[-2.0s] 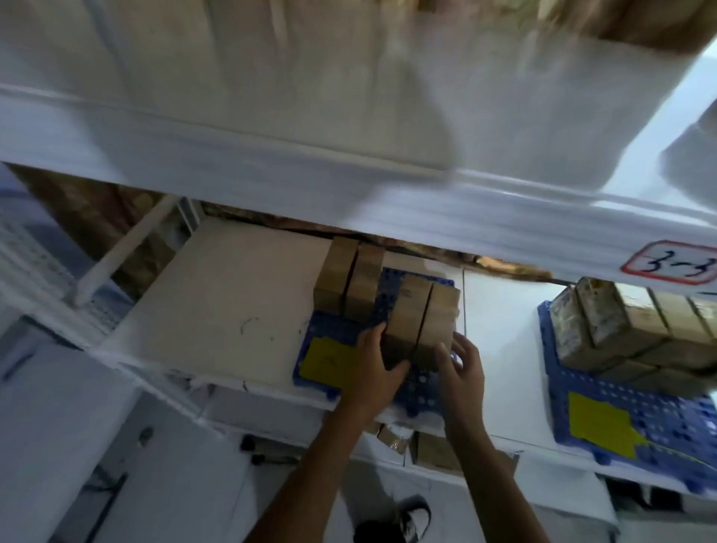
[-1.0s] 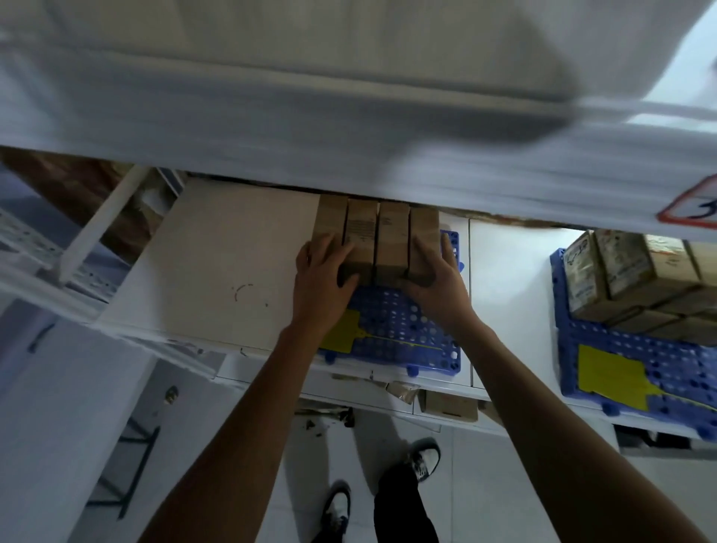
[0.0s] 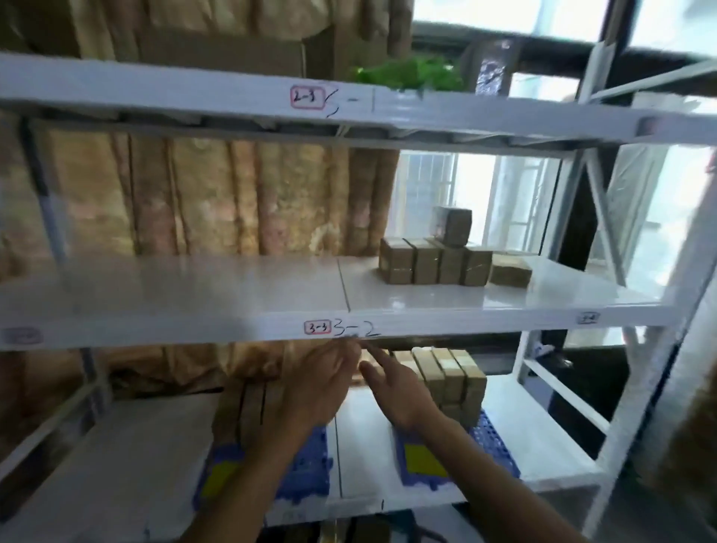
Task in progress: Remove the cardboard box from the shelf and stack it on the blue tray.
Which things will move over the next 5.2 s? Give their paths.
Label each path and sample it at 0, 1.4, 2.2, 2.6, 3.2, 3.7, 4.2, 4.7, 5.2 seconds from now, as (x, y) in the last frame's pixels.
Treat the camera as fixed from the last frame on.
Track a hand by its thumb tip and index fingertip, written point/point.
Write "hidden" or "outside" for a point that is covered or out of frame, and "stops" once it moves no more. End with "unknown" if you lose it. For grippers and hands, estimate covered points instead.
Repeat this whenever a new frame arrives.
pair of cardboard boxes with handwriting: (410, 261) (421, 252) (394, 370) (283, 471) (241, 384) (245, 386) stops
left hand: (348, 345)/(357, 338) (412, 236)/(400, 242) (385, 383)/(374, 359) (271, 491)/(258, 474) (227, 373)/(225, 373) (223, 375)/(212, 375) (295, 365)/(299, 364) (512, 319)/(492, 302) (450, 230)/(440, 226)
right hand: (359, 359)/(359, 344) (441, 239)/(438, 246) (440, 386)/(436, 372) (318, 480)/(318, 477) (253, 374)/(255, 381) (265, 375)/(263, 380) (333, 366)/(329, 363) (512, 343)/(501, 327) (488, 253)/(508, 234)

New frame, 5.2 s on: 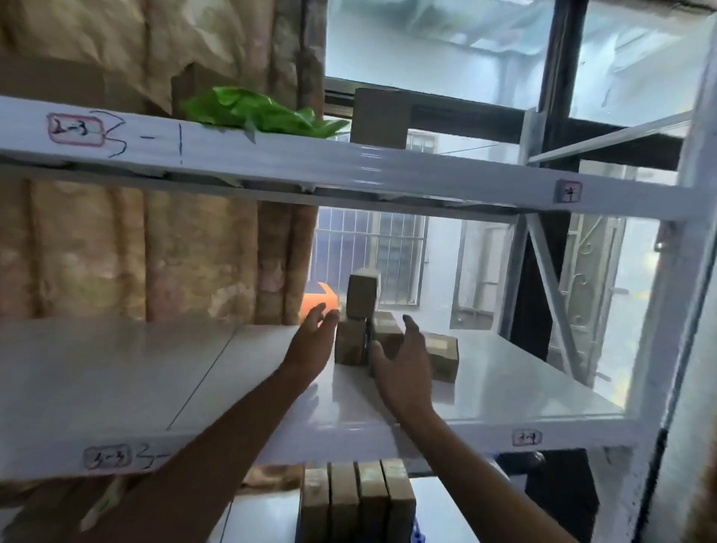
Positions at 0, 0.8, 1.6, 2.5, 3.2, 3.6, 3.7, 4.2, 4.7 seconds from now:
cardboard box marked 4-4: (351, 339) (354, 337) (336, 327) (336, 266) (289, 362) outside outside (105, 525) (109, 509)
cardboard box with white label: (362, 293) (366, 286) (373, 284) (364, 266) (342, 382) outside outside (137, 521) (139, 506)
left hand: (335, 312)/(331, 305) (360, 307)/(368, 310) (341, 298)/(333, 302) (340, 271)/(332, 257) (289, 383)/(276, 340) outside outside outside outside/(93, 530)
right hand: (376, 345)/(405, 319) (355, 288)/(371, 265) (363, 291)/(385, 273) (366, 295)/(374, 272) (358, 434)/(366, 391) outside outside outside/(157, 519) (149, 515)/(160, 496)

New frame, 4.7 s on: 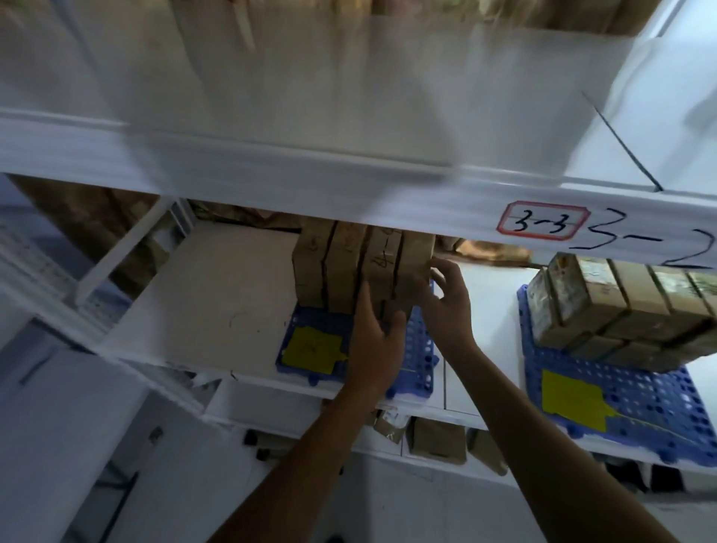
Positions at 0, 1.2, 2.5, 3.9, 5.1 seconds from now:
taped brown cardboard box: outside outside outside (462, 391) (318, 230)
small cardboard box with pale label: outside outside outside (516, 405) (354, 229)
right hand: (419, 278)/(424, 261) outside outside (568, 466)/(556, 428) (443, 237)/(434, 235)

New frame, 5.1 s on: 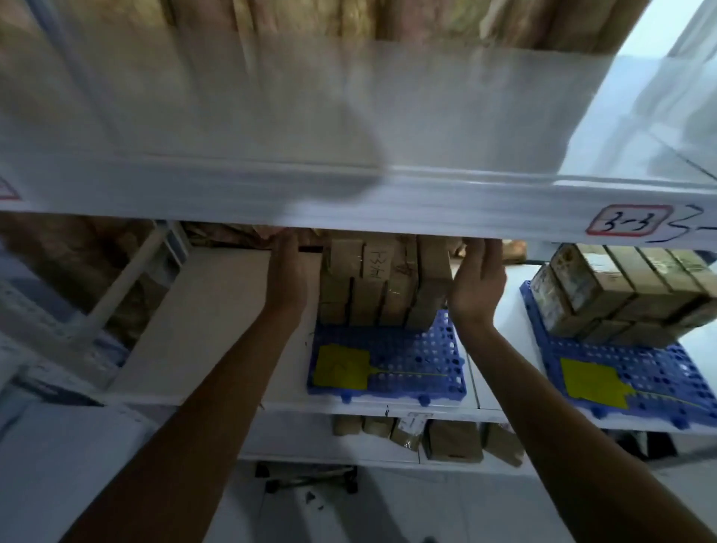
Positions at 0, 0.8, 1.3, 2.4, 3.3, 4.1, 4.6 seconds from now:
left hand: (297, 235)/(310, 234) (326, 287)/(331, 279) (315, 329)/(323, 329) (502, 392)/(504, 382) (597, 277)/(568, 268) (541, 339)/(529, 331) (543, 359)/(542, 353)
right hand: (477, 243)/(463, 243) (453, 271)/(432, 277) (457, 333)/(459, 327) (619, 367)/(602, 382) outside/(704, 293) (692, 358)/(679, 357) (684, 363)/(669, 361)

